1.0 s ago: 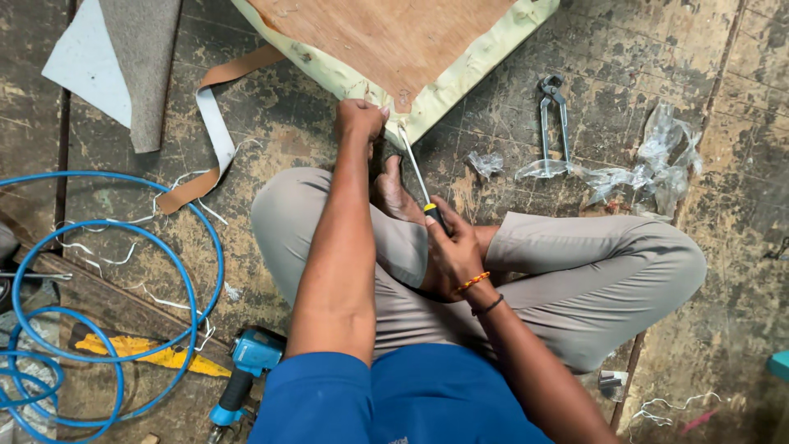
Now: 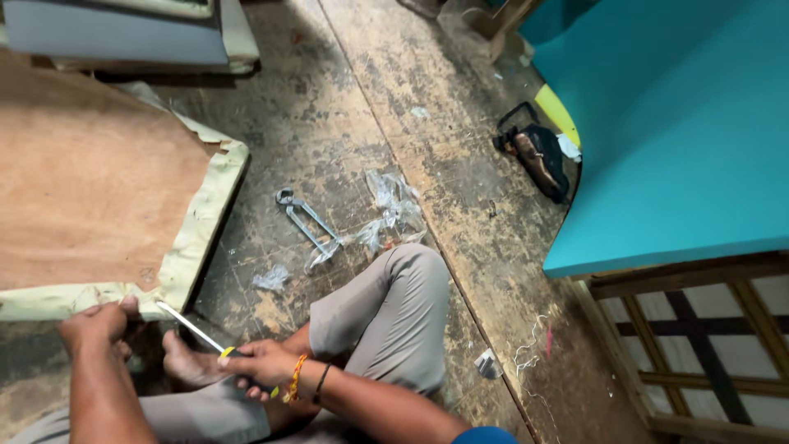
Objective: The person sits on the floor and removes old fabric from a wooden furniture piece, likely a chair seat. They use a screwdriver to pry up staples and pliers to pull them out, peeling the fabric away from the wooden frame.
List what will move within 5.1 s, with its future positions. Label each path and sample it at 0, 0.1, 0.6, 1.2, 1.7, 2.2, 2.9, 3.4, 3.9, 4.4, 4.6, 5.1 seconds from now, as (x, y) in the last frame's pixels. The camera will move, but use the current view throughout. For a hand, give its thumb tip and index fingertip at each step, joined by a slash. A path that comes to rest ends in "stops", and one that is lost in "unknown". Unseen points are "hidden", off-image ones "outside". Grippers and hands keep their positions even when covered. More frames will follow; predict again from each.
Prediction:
screwdriver with black and yellow handle: (219, 349) (225, 347) (230, 341) (243, 311) (244, 300) (270, 295) (249, 291) (249, 291) (249, 291) (249, 291) hidden hidden
metal pincer pliers: (306, 222) (306, 222) (306, 222) (306, 222) (306, 222) (306, 222) (298, 210) (299, 221) (250, 314) (223, 324) (214, 320) (201, 321)
wooden chair seat with pale fabric edging: (86, 197) (89, 194) (84, 190) (71, 193) (52, 208) (65, 211) (79, 215) (91, 220) (91, 221) (90, 222) (86, 223) (99, 224)
left hand: (144, 281)/(117, 297) (147, 282)/(119, 298) (147, 278)/(126, 293) (143, 279)/(136, 287) (149, 288)/(144, 301) (164, 295)/(149, 296) (182, 284)/(162, 275) (172, 284)/(178, 281) (170, 279)/(164, 272) (154, 278)/(160, 275) (143, 272)/(155, 273) (148, 268)/(161, 270)
right hand: (207, 362)/(217, 372) (213, 361)/(226, 350) (217, 358)/(234, 345) (258, 318)/(259, 310) (279, 311)/(294, 307) (308, 290)/(298, 281) (295, 231)/(313, 206) (302, 224)/(288, 218) (249, 309)/(232, 311) (212, 316)/(211, 318) (204, 306)/(207, 316) (192, 308)/(197, 315)

